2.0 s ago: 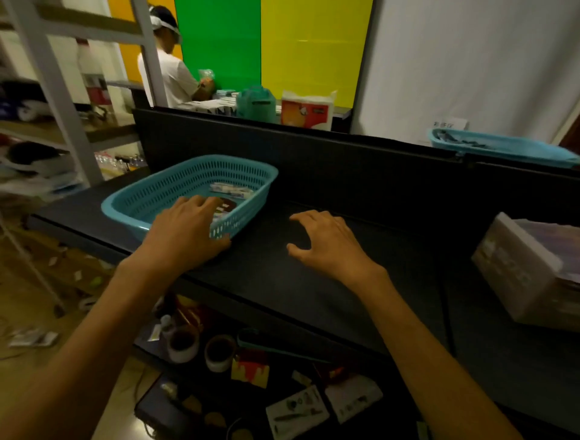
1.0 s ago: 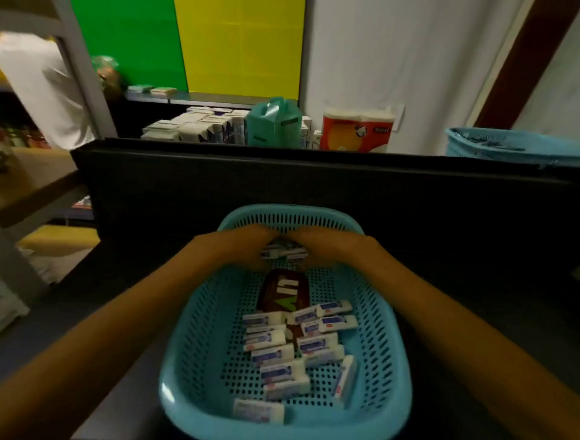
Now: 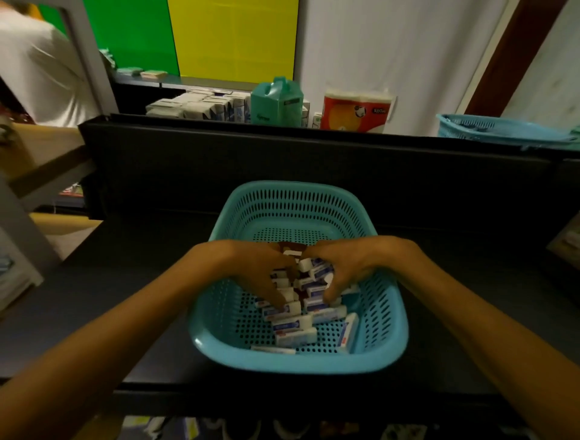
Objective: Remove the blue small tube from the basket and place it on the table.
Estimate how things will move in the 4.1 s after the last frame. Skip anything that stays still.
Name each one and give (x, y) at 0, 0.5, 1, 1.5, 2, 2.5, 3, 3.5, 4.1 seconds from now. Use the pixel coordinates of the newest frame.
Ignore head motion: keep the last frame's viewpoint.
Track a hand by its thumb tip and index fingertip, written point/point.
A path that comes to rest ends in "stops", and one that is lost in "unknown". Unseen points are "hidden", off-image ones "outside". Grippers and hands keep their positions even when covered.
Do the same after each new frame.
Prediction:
bunch of small blue-and-white tubes: (279, 283) (275, 281) (271, 279) (270, 278) (273, 277) (271, 277) (267, 278) stops
left hand: (287, 301)/(304, 275) (278, 299)/(296, 272) (269, 304)/(293, 267) (276, 302)/(292, 260) (279, 288)/(286, 269) (258, 305)/(292, 276) (263, 301)/(287, 265) (259, 295)/(281, 272) (256, 295)/(281, 278)
right hand: (322, 300)/(300, 268) (315, 281)/(298, 255) (326, 296)/(301, 253) (317, 290)/(292, 250) (317, 287)/(291, 245) (317, 287)/(293, 245) (317, 288)/(295, 252) (318, 289)/(296, 254) (317, 285)/(298, 257)

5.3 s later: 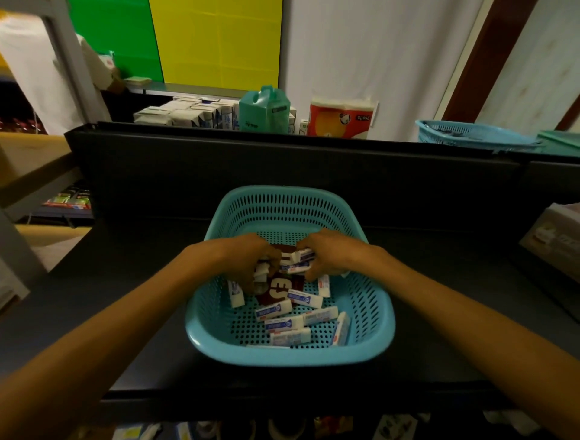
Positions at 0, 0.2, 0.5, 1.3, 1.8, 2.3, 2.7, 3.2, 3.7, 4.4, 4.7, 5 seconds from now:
bunch of small blue-and-white tubes: (259, 272) (260, 269) (259, 262) (257, 258) (256, 258) (259, 246) (345, 231) outside outside outside outside outside
bunch of small blue-and-white tubes: (302, 262) (302, 261) (303, 258) (301, 254) (296, 259) (323, 219) (449, 221) outside outside outside outside outside
left hand: (254, 289)/(272, 273) (257, 286)/(273, 268) (258, 284)/(275, 259) (254, 281)/(274, 256) (255, 280)/(276, 252) (256, 262)/(276, 241) (340, 248)/(369, 228) outside outside outside outside outside
right hand: (304, 279)/(296, 260) (303, 279)/(294, 260) (303, 275)/(298, 258) (301, 272)/(295, 258) (296, 278)/(288, 262) (315, 234)/(311, 217) (436, 235)/(433, 216) outside outside outside outside outside

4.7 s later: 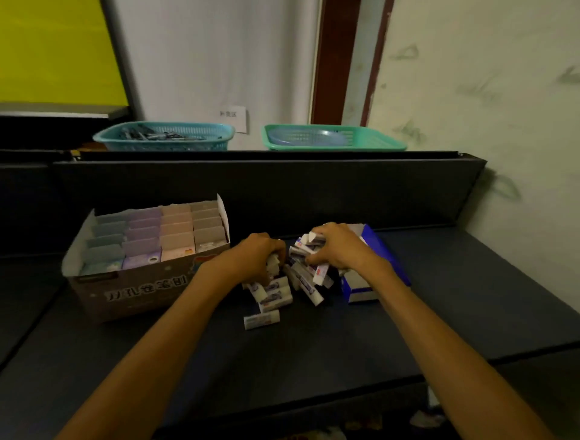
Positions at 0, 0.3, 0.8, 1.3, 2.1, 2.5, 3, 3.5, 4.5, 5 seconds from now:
bunch of small blue-and-white tubes: (310, 251) (296, 251) (302, 258) hidden hidden hidden hidden hidden hidden hidden
left hand: (268, 279)/(284, 258) (269, 273)/(281, 241) (289, 258)/(283, 212) (175, 299)/(153, 240) outside outside outside outside outside outside
right hand: (308, 260)/(306, 246) (293, 258)/(290, 238) (302, 256)/(300, 225) (215, 292)/(213, 245) outside outside outside outside outside outside

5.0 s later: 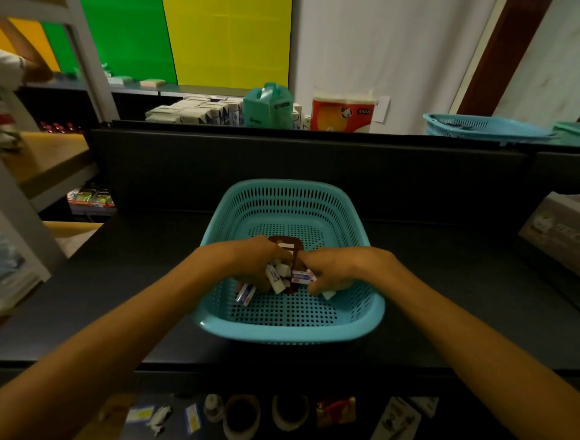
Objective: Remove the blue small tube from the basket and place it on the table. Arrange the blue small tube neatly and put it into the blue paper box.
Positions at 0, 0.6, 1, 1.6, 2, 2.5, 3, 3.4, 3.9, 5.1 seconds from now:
handful of small blue-and-white tubes: (272, 279) (263, 247) (330, 238) outside outside outside outside outside outside hidden
handful of small blue-and-white tubes: (306, 279) (320, 224) (413, 237) outside outside outside outside outside outside hidden
left hand: (267, 290)/(291, 269) (261, 259)/(282, 238) (327, 250)/(356, 224) outside outside outside outside outside outside outside
right hand: (305, 291)/(298, 269) (314, 239)/(309, 222) (406, 251)/(401, 229) outside outside outside outside outside outside outside

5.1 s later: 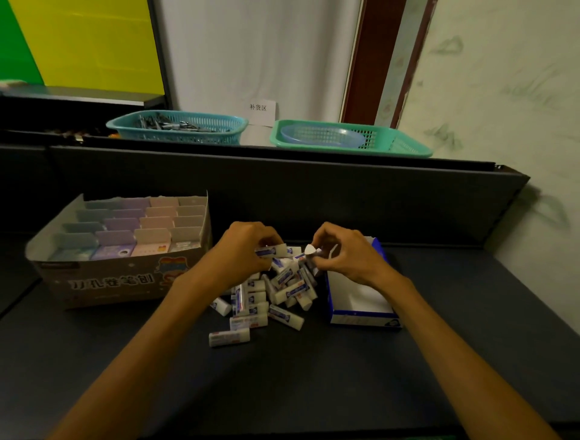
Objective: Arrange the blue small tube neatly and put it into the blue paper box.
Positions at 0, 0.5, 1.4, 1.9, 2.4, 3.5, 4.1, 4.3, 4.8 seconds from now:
small blue-and-white tube: (271, 251) (320, 228) (344, 245) (342, 246) (342, 251) (341, 255) stops
small blue-and-white tube: (314, 250) (359, 245) (351, 239) (349, 247) (346, 252) (347, 261) stops
left hand: (274, 258)/(284, 239) (325, 244)/(325, 221) (350, 250)/(351, 237) (346, 253)/(348, 239) (343, 254)/(347, 243) (339, 257)/(341, 239) (338, 256)/(341, 240) stops
right hand: (311, 259)/(312, 245) (366, 249)/(367, 235) (370, 241)/(365, 227) (365, 248)/(363, 237) (367, 249)/(359, 239) (359, 251)/(357, 247) (360, 256)/(354, 246) (365, 256)/(357, 249) (366, 260)/(356, 248)

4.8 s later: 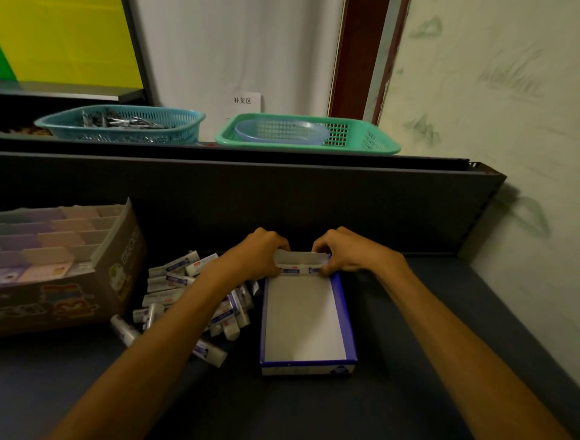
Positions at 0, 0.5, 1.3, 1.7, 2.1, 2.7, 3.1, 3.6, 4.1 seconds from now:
small blue-and-white tube: hidden hidden (186, 283) (187, 281) (198, 256) (265, 255) (281, 253) stops
small blue-and-white tube: hidden hidden (243, 273) (244, 275) (256, 256) (316, 252) (329, 252) (329, 249) (322, 252)
left hand: (283, 270)/(291, 253) (282, 264)/(285, 240) (182, 284)/(193, 255) (179, 282)/(195, 263) (200, 263)/(207, 248) (271, 264)/(280, 248) (285, 263)/(294, 247) stops
right hand: (318, 274)/(309, 260) (316, 273)/(306, 250) (238, 275)/(231, 256) (244, 278)/(233, 266) (257, 261)/(246, 249) (316, 265)/(308, 246) (327, 265)/(320, 246) (328, 251)/(327, 238) (327, 259)/(319, 243)

